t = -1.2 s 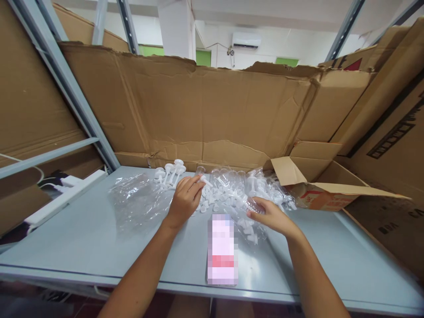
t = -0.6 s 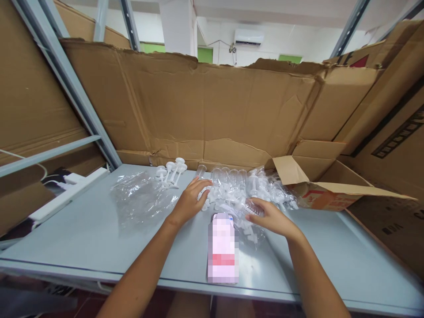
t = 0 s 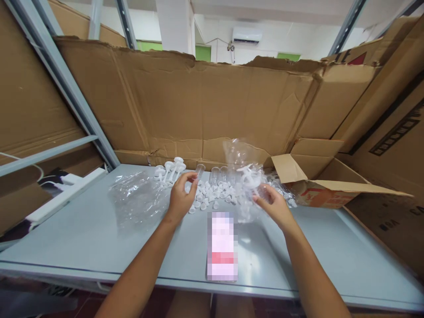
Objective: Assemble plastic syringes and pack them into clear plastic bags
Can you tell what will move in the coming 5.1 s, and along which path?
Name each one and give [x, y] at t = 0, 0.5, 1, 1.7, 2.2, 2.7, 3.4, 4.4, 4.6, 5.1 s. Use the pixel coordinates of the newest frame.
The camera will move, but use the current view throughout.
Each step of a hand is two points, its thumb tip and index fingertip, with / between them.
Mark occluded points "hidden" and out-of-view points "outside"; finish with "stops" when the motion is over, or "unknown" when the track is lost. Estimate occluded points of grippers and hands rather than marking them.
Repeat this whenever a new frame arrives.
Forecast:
clear plastic bag containing a syringe: [248, 177] [258, 168] [238, 196] [236, 190] [236, 198] [230, 203] [229, 219] [230, 216] stops
left hand: [198, 183]/[200, 177] [214, 204]/[219, 208] [198, 184]/[202, 174] [200, 183]/[196, 170] [230, 221]/[233, 205] [222, 196]/[222, 193] [224, 197]/[226, 197] [208, 187]/[212, 182] [216, 194]/[223, 189] [224, 204]/[229, 197]
right hand: [254, 197]/[254, 186] [260, 192]/[261, 181] [247, 207]/[244, 198] [248, 208]/[245, 193] [247, 210]/[244, 194] [240, 213]/[238, 200] [240, 198]/[234, 196] [250, 198]/[243, 196] [249, 198]/[243, 196] [250, 194]/[243, 186]

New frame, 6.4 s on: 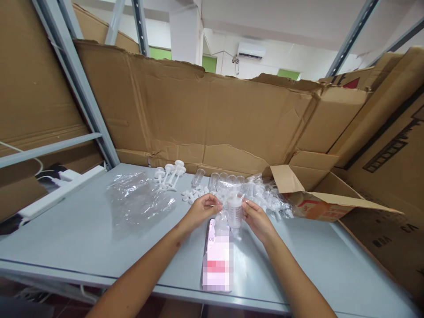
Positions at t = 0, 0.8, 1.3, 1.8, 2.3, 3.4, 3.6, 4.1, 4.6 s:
clear plastic bag containing a syringe: [231, 208] [233, 211] [230, 209] [231, 210] [230, 211] [222, 197] [236, 186] [270, 179] [265, 181]
left hand: [223, 207]/[221, 203] [222, 211]/[218, 213] [222, 204]/[219, 206] [222, 201]/[217, 205] [221, 202]/[217, 205] [213, 193]/[208, 197] [214, 192]/[214, 190] [216, 197]/[217, 197] [204, 199]/[206, 193]
right hand: [243, 203]/[238, 197] [246, 201]/[242, 195] [242, 203]/[240, 200] [244, 203]/[243, 205] [243, 204]/[243, 207] [233, 216]/[233, 197] [249, 200]/[250, 188] [277, 187]/[276, 175] [255, 194]/[259, 181]

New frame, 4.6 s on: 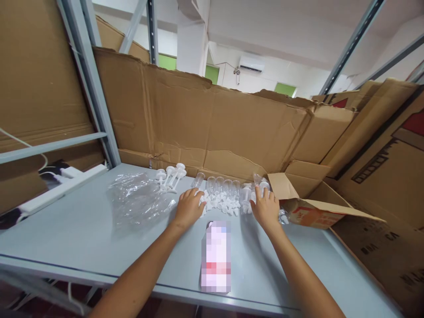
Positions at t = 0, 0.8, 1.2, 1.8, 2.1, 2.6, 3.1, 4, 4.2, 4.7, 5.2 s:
clear syringe barrel: [199, 180] [198, 178] [205, 171] [242, 207] [245, 203] [237, 206] [237, 207] [237, 208] [237, 208] stops
small white nozzle tip: hidden hidden hidden hidden [207, 185] [218, 201] [213, 202] [215, 204] [215, 208] stops
left hand: [204, 202]/[206, 196] [199, 182]/[194, 176] [207, 176]/[202, 169] [207, 189]/[207, 189] [210, 187]/[209, 188] [218, 201]/[217, 198] [220, 205]/[219, 201] [222, 207]/[222, 199] [222, 210]/[222, 206] [222, 211]/[224, 204] [221, 210]/[221, 207]
right hand: [252, 199]/[257, 187] [235, 211]/[233, 208] [239, 210]/[238, 202] [248, 205]/[245, 200] [247, 207]/[246, 198] [239, 214]/[241, 202] [241, 217]/[242, 203] [247, 206]/[241, 205] [245, 208]/[241, 206] [246, 208]/[242, 206] [242, 215]/[242, 205]

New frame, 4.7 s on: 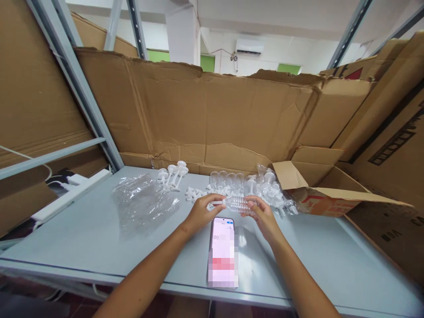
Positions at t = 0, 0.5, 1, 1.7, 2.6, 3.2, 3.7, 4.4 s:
small white nozzle tip: [218, 203] [218, 204] [217, 202] [217, 204] hidden hidden [222, 212] [220, 211]
left hand: [224, 206]/[226, 200] [223, 206]/[223, 202] [224, 203]/[224, 201] [225, 206]/[224, 203] [227, 216]/[226, 216] [228, 216]/[227, 218] [230, 214]/[225, 214] [228, 208]/[224, 210]
right hand: [249, 202]/[245, 200] [246, 210]/[246, 200] [246, 211]/[245, 199] [244, 207]/[244, 200] [247, 202]/[244, 204] stops

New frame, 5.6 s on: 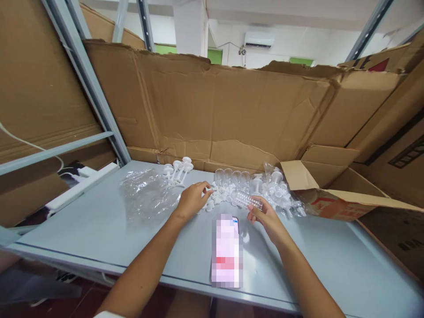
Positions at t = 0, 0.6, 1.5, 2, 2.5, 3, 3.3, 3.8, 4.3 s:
clear syringe barrel: [249, 201] [260, 200] [258, 205] [257, 205] [261, 199] [254, 203] [252, 202] [245, 205] [238, 209]
white syringe plunger with cap: [186, 172] [186, 172] [185, 172] [194, 165] [220, 190] [228, 197] [228, 195] [230, 194] [223, 196]
left hand: [212, 192]/[211, 191] [205, 194]/[205, 195] [186, 182]/[188, 182] [192, 172]/[193, 170] [204, 185]/[207, 186] [206, 187]/[209, 188] [207, 186]/[209, 187] [216, 192]/[225, 184] [225, 195]/[224, 185]
right hand: [249, 205]/[250, 199] [263, 198]/[262, 194] [264, 197]/[255, 196] [258, 201]/[256, 197] [256, 202]/[261, 189] [249, 208]/[252, 193] [247, 209]/[250, 194] [243, 214]/[248, 200] [241, 218]/[239, 202]

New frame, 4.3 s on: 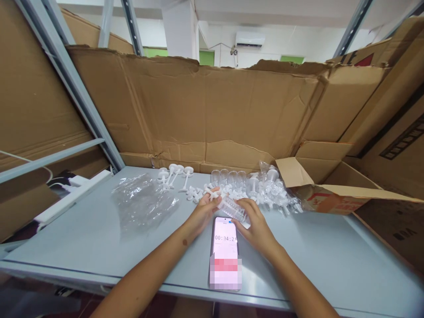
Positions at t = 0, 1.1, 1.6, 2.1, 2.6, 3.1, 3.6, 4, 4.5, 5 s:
white syringe plunger with cap: [216, 198] [220, 195] [219, 194] [219, 192] [218, 192] [217, 191] [217, 196] [215, 197] [221, 196] [224, 193]
left hand: [220, 196]/[219, 186] [221, 200]/[225, 191] [220, 198]/[219, 186] [220, 198]/[217, 183] [221, 199]/[217, 184] [211, 188]/[212, 180] [216, 195]/[214, 186] [215, 197]/[213, 183] [211, 190]/[217, 184] [214, 193]/[215, 179]
right hand: [237, 219]/[235, 202] [237, 223]/[238, 203] [237, 217]/[236, 202] [236, 219]/[237, 200] [234, 218]/[231, 204] [235, 218]/[234, 202] [231, 225]/[228, 208] [231, 227]/[228, 209] [236, 218]/[234, 200] [236, 217]/[233, 203]

